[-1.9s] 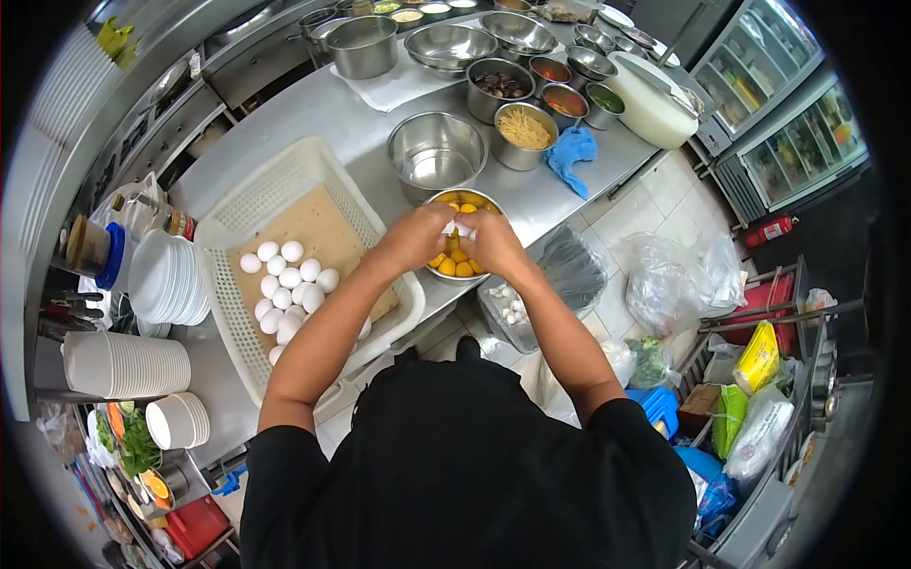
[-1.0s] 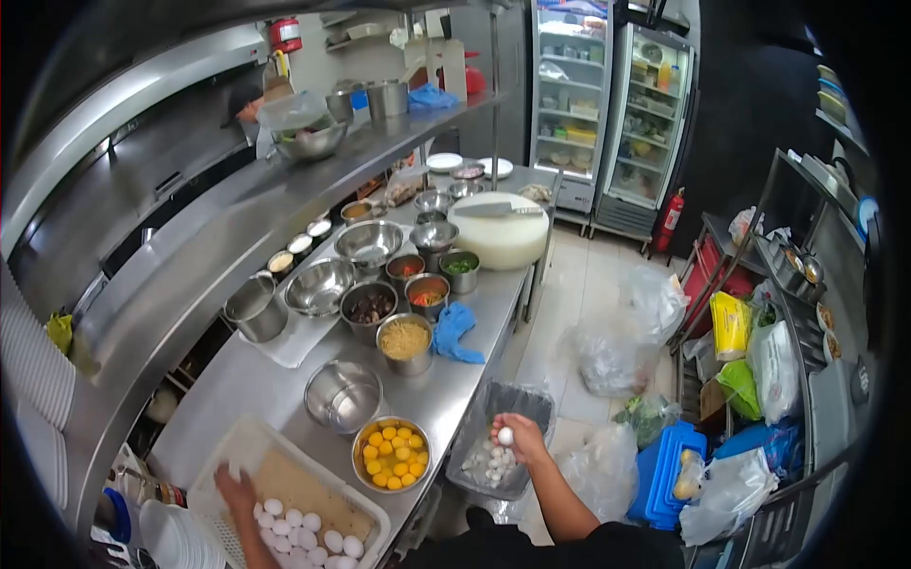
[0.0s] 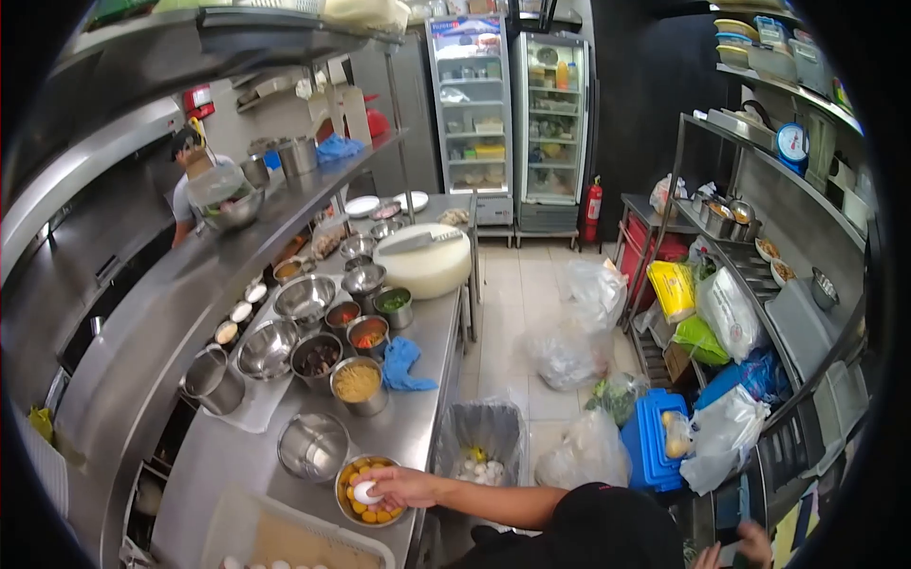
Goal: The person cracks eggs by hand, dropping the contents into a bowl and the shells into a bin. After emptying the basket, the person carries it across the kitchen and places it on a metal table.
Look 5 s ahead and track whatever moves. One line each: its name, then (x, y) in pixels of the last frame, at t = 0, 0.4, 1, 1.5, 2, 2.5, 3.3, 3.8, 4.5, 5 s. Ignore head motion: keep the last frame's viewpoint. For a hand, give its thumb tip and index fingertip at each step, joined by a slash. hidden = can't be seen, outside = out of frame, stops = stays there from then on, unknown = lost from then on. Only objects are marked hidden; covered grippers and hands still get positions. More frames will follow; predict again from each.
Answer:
white egg: (367, 492) (368, 504) (358, 481) (370, 480) (382, 482) (381, 483) (474, 437) (432, 449) (354, 501) (360, 472)
white egg: (278, 542) (286, 528) (315, 512) (323, 514) (346, 506) (347, 505) (432, 457) hidden hidden hidden
white egg: outside outside outside outside outside outside outside (257, 567) (282, 527) (338, 502)
left hand: outside/(239, 566) (286, 537)/(270, 518) (347, 500)/(327, 480) (353, 502)/(341, 481) (366, 492)/(359, 478) (367, 494)/(361, 478) (445, 452)/(429, 435) (263, 568)/(251, 554) (298, 523)/(288, 503) (363, 501)/(345, 476)
right hand: (368, 489)/(352, 481) (368, 509)/(350, 493) (356, 493)/(345, 466) (359, 468)/(353, 469) (368, 492)/(356, 481) (372, 490)/(361, 478) (453, 447)/(451, 428) (432, 431)/(418, 449) (353, 504)/(343, 489) (360, 472)/(352, 460)

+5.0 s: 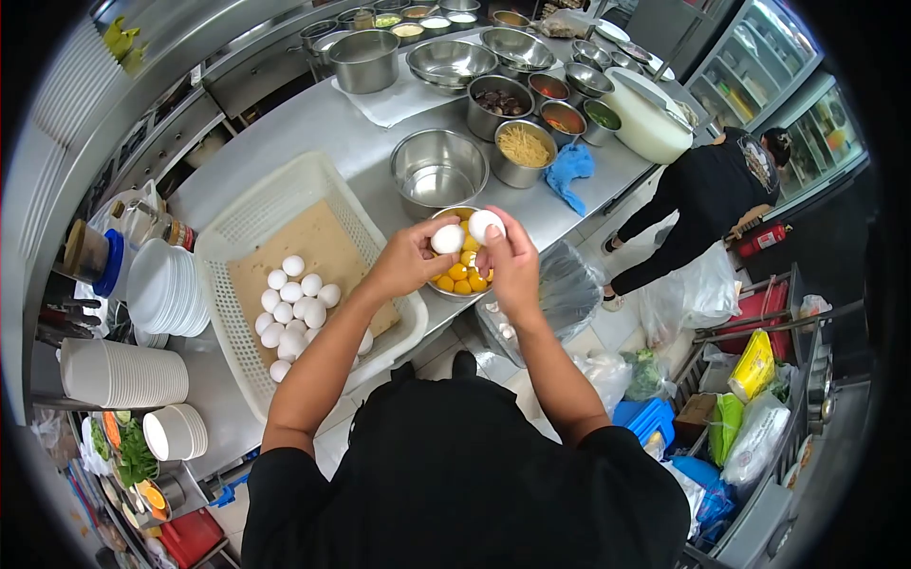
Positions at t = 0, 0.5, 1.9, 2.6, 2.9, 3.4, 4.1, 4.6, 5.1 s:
white egg: (485, 226) (463, 241) (456, 242) hidden hidden hidden hidden hidden hidden
white egg: (447, 239) (431, 240) (441, 254) (256, 254) (214, 277) (383, 250) (446, 249) (466, 240) (464, 243)
white egg: hidden hidden hidden hidden hidden (450, 240) (493, 256) (487, 254) (484, 251)
left hand: (456, 257)/(458, 218) (458, 246)/(457, 229) (448, 249)/(456, 224) (279, 222)/(274, 216) (230, 271)/(221, 253) (398, 263)/(394, 224) (446, 247)/(450, 225) (462, 249)/(464, 225) (461, 250)/(462, 228)
right hand: (488, 227)/(485, 209) (478, 226)/(463, 231) (484, 248)/(464, 221) (353, 295)/(335, 290) (317, 318)/(296, 322) (437, 256)/(446, 219) (489, 225)/(473, 221) (466, 250)/(462, 225) (463, 249)/(460, 225)

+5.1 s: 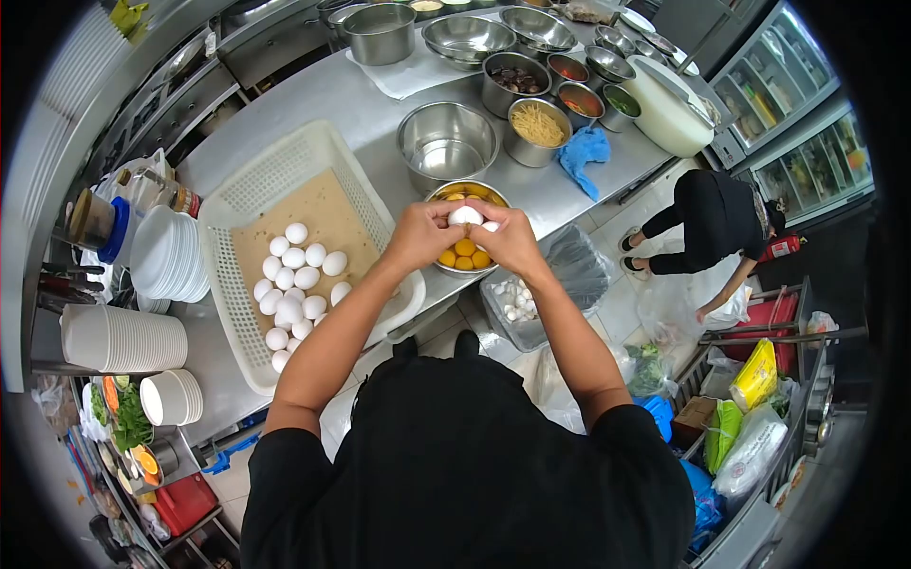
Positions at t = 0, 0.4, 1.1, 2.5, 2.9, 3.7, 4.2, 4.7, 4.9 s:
steel bowl full of yolks: (465, 232) (465, 232) (465, 232) (514, 213) (540, 188) stops
larger steel mixing bowl: (447, 144) (447, 144) (447, 144) (443, 141) (443, 185) (456, 216) stops
white egg: (465, 216) (468, 214) (480, 196) hidden hidden hidden hidden hidden hidden
white egg: (488, 228) (492, 226) (513, 217) hidden (572, 230) (574, 244) (579, 270) (527, 305) (526, 287)
white egg: (279, 245) (279, 245) (279, 245) (279, 245) (279, 245) (279, 245) (279, 245) (300, 221) (293, 203)
left hand: (464, 225)/(467, 203) (462, 222)/(471, 197) (475, 208)/(476, 184) (448, 182)/(448, 180) (452, 228)/(452, 226) (473, 266)/(470, 244) (265, 259)/(264, 246) (305, 231)/(301, 214) (302, 212)/(297, 196)
right hand: (466, 223)/(465, 199) (473, 225)/(466, 199) (500, 209)/(490, 182) (556, 217)/(552, 228) (576, 202)/(569, 213) (576, 209)/(569, 224) (600, 257)/(570, 258) (548, 297)/(525, 283) (529, 290)/(525, 263)

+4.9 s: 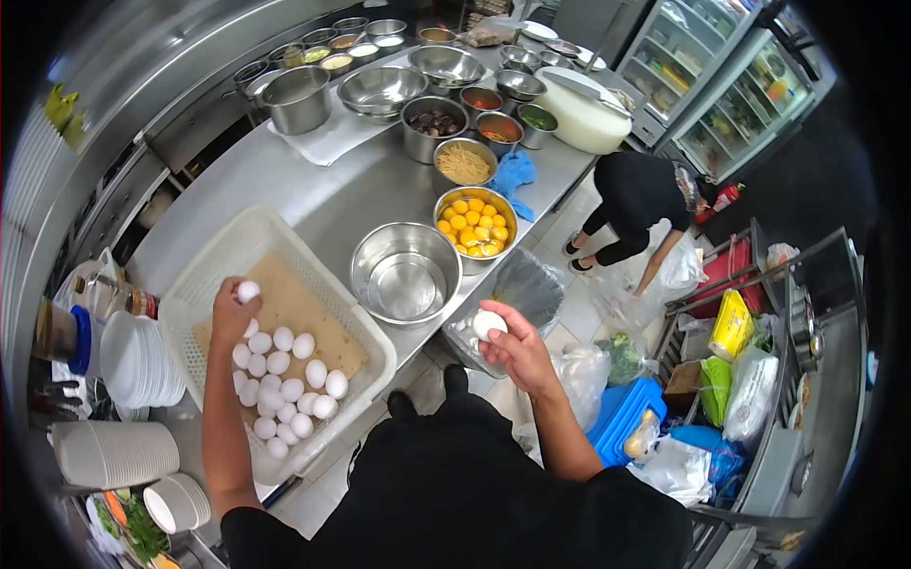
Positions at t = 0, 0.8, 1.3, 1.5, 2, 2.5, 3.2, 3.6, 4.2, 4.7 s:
white egg: (488, 324) (419, 251) (414, 263) (413, 262) (397, 262) (499, 274) hidden hidden hidden hidden
white egg: (248, 292) (397, 269) (382, 274) (383, 276) (387, 274) (483, 281) (218, 358) (263, 322) (374, 272) (388, 255)
white egg: (283, 339) (283, 339) (283, 339) (283, 339) (283, 339) (283, 339) (278, 338) (317, 317) (414, 251) (422, 258)
left hand: (258, 298)/(250, 283) (415, 280)/(395, 246) (415, 273)/(408, 251) (411, 272)/(403, 254) (389, 273)/(396, 244) (501, 286)/(487, 261) (224, 347)/(212, 340) (276, 336)/(254, 304) (383, 281)/(373, 249) (390, 262)/(380, 240)
right hand: (492, 327)/(481, 303) (416, 267)/(417, 226) (418, 237)/(409, 254) (417, 267)/(406, 249) (431, 254)/(405, 241) (499, 292)/(497, 260) (302, 352)/(285, 356) (322, 333)/(300, 303) (422, 238)/(401, 243) (396, 263)/(384, 243)

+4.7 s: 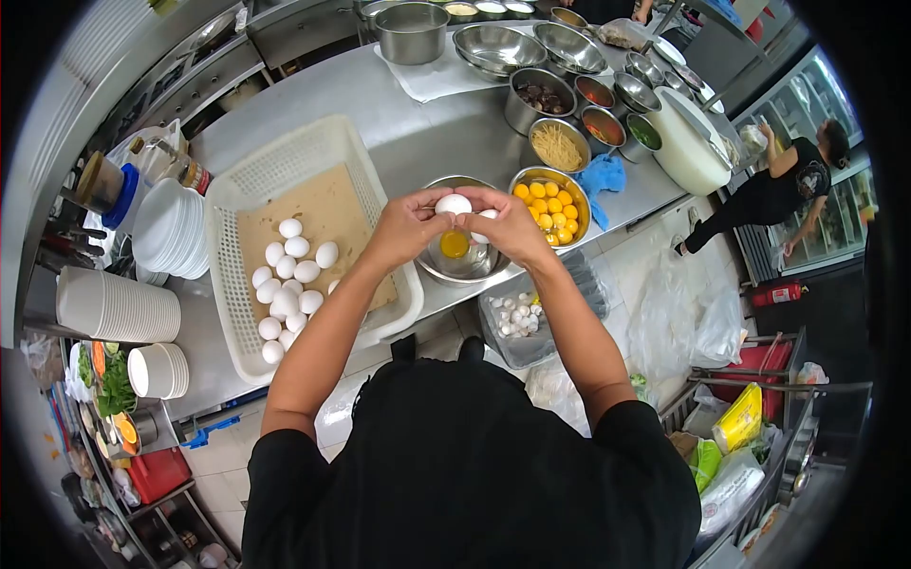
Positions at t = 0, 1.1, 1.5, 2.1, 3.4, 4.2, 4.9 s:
white egg: (453, 206) (449, 213) (561, 269) hidden hidden hidden hidden
white egg: (485, 222) (470, 217) (591, 289) (586, 296) (530, 242) (508, 243) (508, 230)
white egg: (290, 228) (290, 228) (290, 228) (295, 224) (479, 211) (460, 223) (483, 219)
left hand: (452, 214)/(450, 189) (437, 220)/(452, 196) (562, 291)/(572, 244) (299, 230)/(300, 224) (489, 226)/(486, 187) (463, 231)/(463, 212) (479, 228)/(475, 204)
right hand: (458, 217)/(453, 193) (478, 220)/(460, 198) (563, 286)/(566, 256) (601, 285)/(577, 281) (522, 251)/(535, 217) (507, 221)/(497, 220) (487, 226)/(485, 200)

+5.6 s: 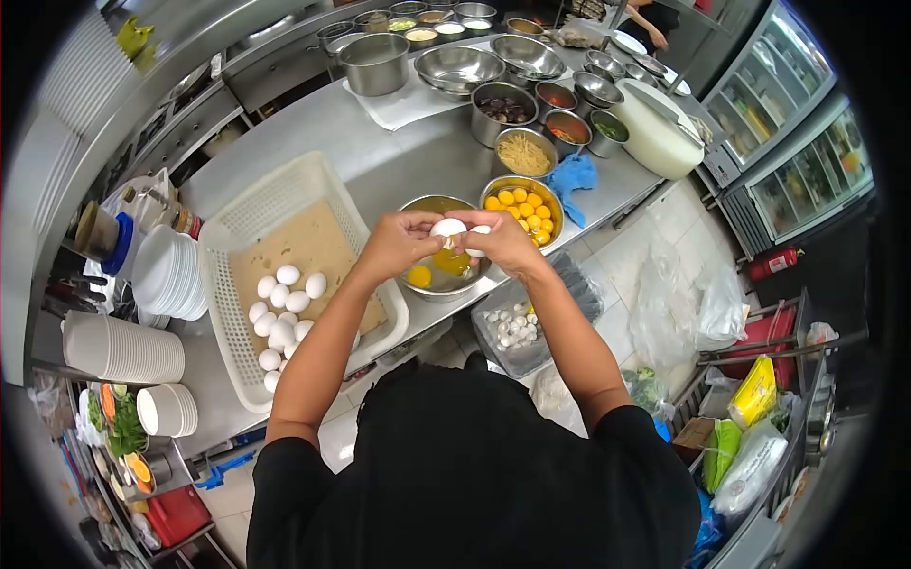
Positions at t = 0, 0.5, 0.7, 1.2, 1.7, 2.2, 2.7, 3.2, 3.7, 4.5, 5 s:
white egg: (478, 238) (471, 232) (459, 239) (581, 311) (570, 291) (513, 236) (476, 214) (476, 262) (467, 236) (479, 247) (575, 352)
white egg: (448, 229) (436, 233) (431, 238) (545, 318) hidden hidden hidden hidden hidden hidden hidden
white egg: (288, 275) (288, 275) (288, 275) (288, 275) (292, 270) (385, 223) (425, 242) (443, 232) (439, 230) (446, 237) hidden
left hand: (444, 236)/(445, 220) (429, 243)/(442, 224) (423, 249)/(425, 234) (490, 268)/(491, 249) (297, 278)/(301, 261) (391, 243)/(388, 204) (434, 258)/(433, 221) (448, 247)/(444, 214) (446, 240)/(444, 217) (451, 251)/(456, 224) (396, 250)/(385, 233)
right hand: (457, 238)/(447, 217) (463, 236)/(440, 209) (458, 235)/(439, 218) (563, 306)/(568, 291) (587, 277)/(567, 277) (517, 243)/(507, 212) (482, 211)/(475, 193) (458, 232)/(450, 217) (445, 237)/(441, 214) (458, 247)/(452, 220) (577, 329)/(578, 318)

